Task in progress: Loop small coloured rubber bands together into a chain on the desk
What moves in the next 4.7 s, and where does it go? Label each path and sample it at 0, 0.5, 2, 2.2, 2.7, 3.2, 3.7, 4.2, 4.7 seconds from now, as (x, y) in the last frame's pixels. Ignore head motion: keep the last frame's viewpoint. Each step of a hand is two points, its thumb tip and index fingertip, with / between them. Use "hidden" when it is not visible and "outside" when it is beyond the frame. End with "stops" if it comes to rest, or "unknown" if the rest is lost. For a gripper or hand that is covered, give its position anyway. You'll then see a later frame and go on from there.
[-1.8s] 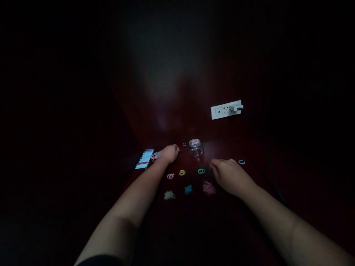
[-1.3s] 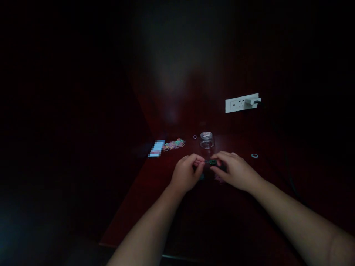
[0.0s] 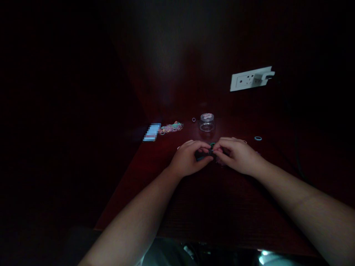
left hand: (212, 158)/(211, 150) (207, 154)/(207, 154) (206, 155)/(207, 155) (205, 154)/(207, 154) (206, 154)/(207, 155) (205, 154)/(206, 155) (204, 155)/(205, 155) stops

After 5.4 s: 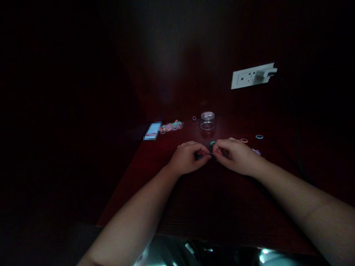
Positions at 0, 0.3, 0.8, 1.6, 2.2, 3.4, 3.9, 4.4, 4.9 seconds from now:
small blue rubber band: (211, 154) (202, 154) (201, 158) hidden hidden hidden hidden hidden hidden
small blue rubber band: hidden hidden hidden hidden hidden (205, 138) (210, 151) stops
left hand: (210, 157)/(209, 155) (198, 154)/(200, 155) (199, 159)/(201, 159) (180, 131)/(180, 131) (183, 123)/(181, 123) (203, 137)/(201, 142) (206, 150)/(204, 154) (208, 155)/(208, 152) (207, 153)/(207, 154)
right hand: (216, 154)/(217, 157) (216, 154)/(218, 156) (216, 154)/(218, 156) (216, 153)/(219, 156) (218, 152)/(218, 153) (216, 152)/(213, 148) (215, 152)/(214, 152) (215, 152)/(215, 155) (216, 152)/(216, 156)

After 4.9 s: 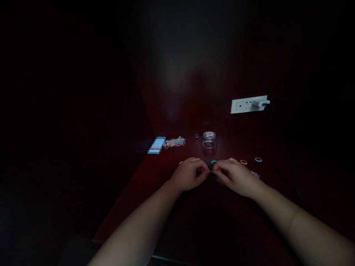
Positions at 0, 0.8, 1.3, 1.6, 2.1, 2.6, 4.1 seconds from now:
small blue rubber band: (211, 171) (210, 170) (211, 173) (212, 173) (213, 173) (213, 172) (200, 172)
left hand: (208, 172)/(207, 173) (205, 172)/(205, 172) (207, 173)/(207, 174) (207, 173)/(207, 173) (212, 177)/(212, 172) (209, 174)/(210, 174) (195, 174)/(198, 174)

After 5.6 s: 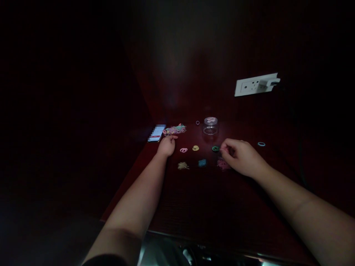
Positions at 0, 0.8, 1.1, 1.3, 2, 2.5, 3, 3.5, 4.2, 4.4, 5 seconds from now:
left hand: (173, 139)/(177, 138) (177, 134)/(178, 131) (177, 133)/(177, 134) (176, 132)/(177, 133) (177, 131)/(178, 131) (216, 153)/(207, 153) (215, 160)/(204, 160) (217, 162)/(213, 160) (212, 157)/(214, 157) (211, 157)/(212, 156) (215, 161)/(214, 157)
right hand: (222, 151)/(225, 155) (221, 151)/(223, 155) (220, 151)/(223, 155) (220, 150)/(222, 155) (224, 146)/(224, 150) (246, 128)/(246, 133) (215, 156)/(218, 160) (218, 155)/(222, 159) (216, 158)/(222, 161) stops

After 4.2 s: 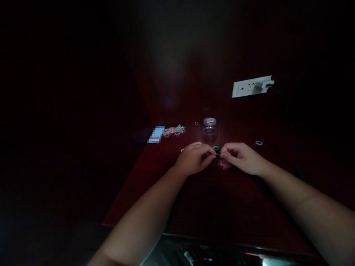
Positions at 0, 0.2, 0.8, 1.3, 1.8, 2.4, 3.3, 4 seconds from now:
small purple rubber band: (218, 155) (218, 155) (218, 156) (218, 158) (217, 159) (219, 162) (222, 160) (224, 160)
left hand: (214, 157)/(215, 157) (212, 156)/(213, 156) (217, 160)/(216, 156) (217, 161)/(214, 158) (214, 159)/(214, 161) (218, 162)/(216, 164) (220, 159)/(219, 161) (223, 163)/(220, 161)
right hand: (218, 157)/(223, 160) (218, 155)/(223, 160) (218, 157)/(222, 162) (218, 157)/(222, 162) (226, 156)/(231, 159) (229, 151)/(233, 154) (222, 165)/(226, 166) (222, 163)/(226, 166)

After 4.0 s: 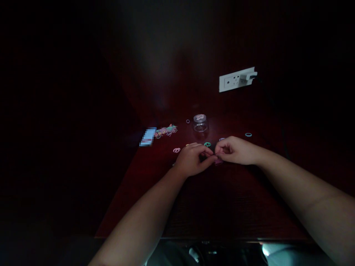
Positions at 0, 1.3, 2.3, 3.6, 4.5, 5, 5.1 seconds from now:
left hand: (215, 158)/(212, 156) (209, 157)/(208, 158) (209, 156)/(207, 157) (205, 156)/(204, 159) (202, 153)/(201, 156) (175, 140)/(178, 142) (170, 142)/(172, 142)
right hand: (215, 159)/(219, 161) (215, 157)/(218, 158) (214, 156)/(218, 157) (248, 150)/(251, 151) (258, 125)/(258, 129) (253, 130)/(254, 132) (250, 133)/(251, 135)

